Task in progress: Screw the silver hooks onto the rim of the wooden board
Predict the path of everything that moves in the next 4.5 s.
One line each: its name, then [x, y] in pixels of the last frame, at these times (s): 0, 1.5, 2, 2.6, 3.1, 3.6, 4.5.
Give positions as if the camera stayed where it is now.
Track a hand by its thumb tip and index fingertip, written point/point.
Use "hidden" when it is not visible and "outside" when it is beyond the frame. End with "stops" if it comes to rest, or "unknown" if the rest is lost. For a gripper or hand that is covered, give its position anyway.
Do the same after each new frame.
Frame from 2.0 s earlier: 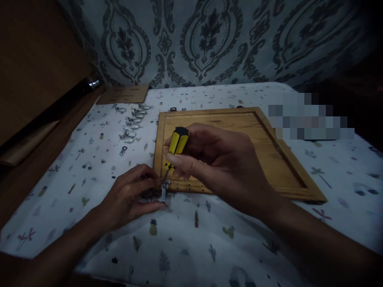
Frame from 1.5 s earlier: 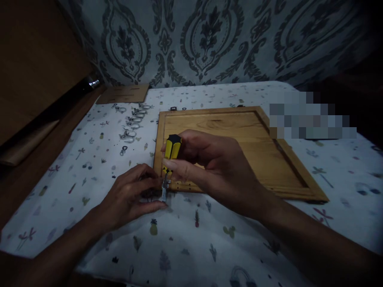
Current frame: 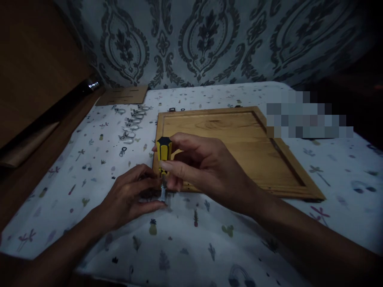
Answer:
yellow and black screwdriver: [164, 156] [166, 158] [173, 150] [173, 157] [168, 159] [169, 158] [170, 156]
right hand: [156, 167]/[162, 164] [156, 166]/[160, 164] [161, 155]/[171, 156] [154, 164]/[176, 161] [156, 166]/[168, 161] [158, 166]/[168, 165] [160, 162]/[174, 165]

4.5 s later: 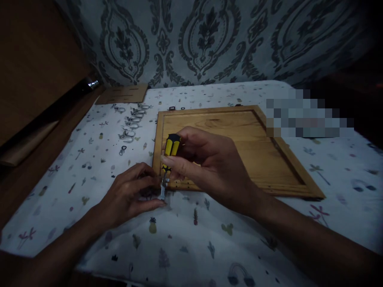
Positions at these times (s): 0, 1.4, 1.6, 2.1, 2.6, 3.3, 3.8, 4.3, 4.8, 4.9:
yellow and black screwdriver: [170, 154] [167, 158] [168, 156] [167, 157] [178, 148] [174, 151] [169, 157] [173, 152] [172, 155] [172, 155]
right hand: [160, 160]/[173, 163] [154, 168]/[168, 166] [153, 173]/[165, 159] [158, 169]/[163, 160] [162, 154]/[180, 152] [161, 156]/[176, 159] [160, 162]/[172, 164] [159, 159]/[177, 162] [162, 161]/[176, 164] [161, 162]/[176, 166]

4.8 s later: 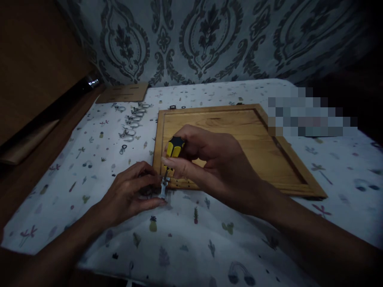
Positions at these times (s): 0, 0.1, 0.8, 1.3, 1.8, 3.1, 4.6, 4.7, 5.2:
yellow and black screwdriver: [172, 154] [173, 154] [173, 156] [172, 154] [171, 154] [174, 152] [177, 154] [184, 146] [179, 150]
right hand: [163, 160]/[177, 163] [161, 160]/[177, 164] [154, 167]/[176, 165] [162, 165]/[169, 163] [164, 163]/[160, 153] [164, 158]/[173, 161] [161, 162]/[177, 165] [166, 151]/[182, 154] [166, 152]/[180, 158]

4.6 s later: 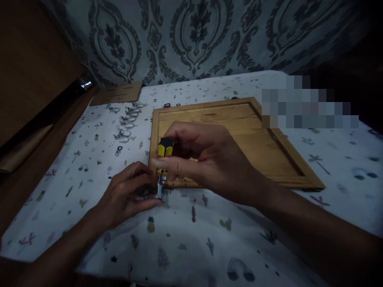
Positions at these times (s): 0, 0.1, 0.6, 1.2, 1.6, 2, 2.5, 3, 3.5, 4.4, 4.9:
yellow and black screwdriver: [165, 153] [170, 145] [167, 149] [165, 151] [165, 154] [163, 153] [165, 151] [164, 152] [159, 155] [165, 152] [169, 146]
right hand: [149, 162]/[166, 164] [152, 151]/[170, 153] [154, 152]/[169, 158] [151, 158]/[165, 157] [152, 160]/[167, 161] [155, 160]/[165, 162] [152, 155]/[173, 161] [151, 158]/[171, 162] [149, 168]/[149, 156] [141, 165]/[167, 158] [150, 157]/[174, 155]

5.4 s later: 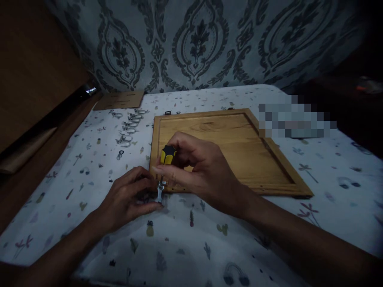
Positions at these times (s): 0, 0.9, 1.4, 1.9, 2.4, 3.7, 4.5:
yellow and black screwdriver: [166, 159] [159, 162] [158, 161] [158, 164] [169, 158] [159, 167] [174, 153]
right hand: [151, 168]/[172, 166] [151, 168]/[160, 173] [152, 165]/[156, 163] [148, 173]/[158, 174] [156, 163]/[167, 165] [145, 179]/[165, 168] [164, 158]/[171, 161]

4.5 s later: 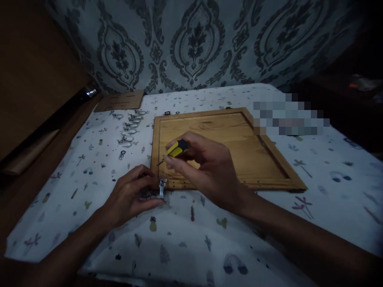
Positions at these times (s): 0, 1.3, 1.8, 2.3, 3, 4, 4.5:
yellow and black screwdriver: [174, 151] [173, 177] [173, 177] [173, 177] [173, 177] [118, 120] [135, 161]
left hand: [162, 200]/[159, 186] [161, 198]/[159, 187] [160, 198]/[159, 184] [162, 200]/[159, 184] [157, 182]/[160, 177] [137, 136]/[135, 136] [153, 169]/[153, 173]
right hand: [164, 156]/[172, 159] [173, 205]/[169, 205] [168, 204]/[163, 202] [165, 205]/[165, 180] [162, 209]/[165, 182] [166, 202]/[166, 183] [166, 199]/[167, 184]

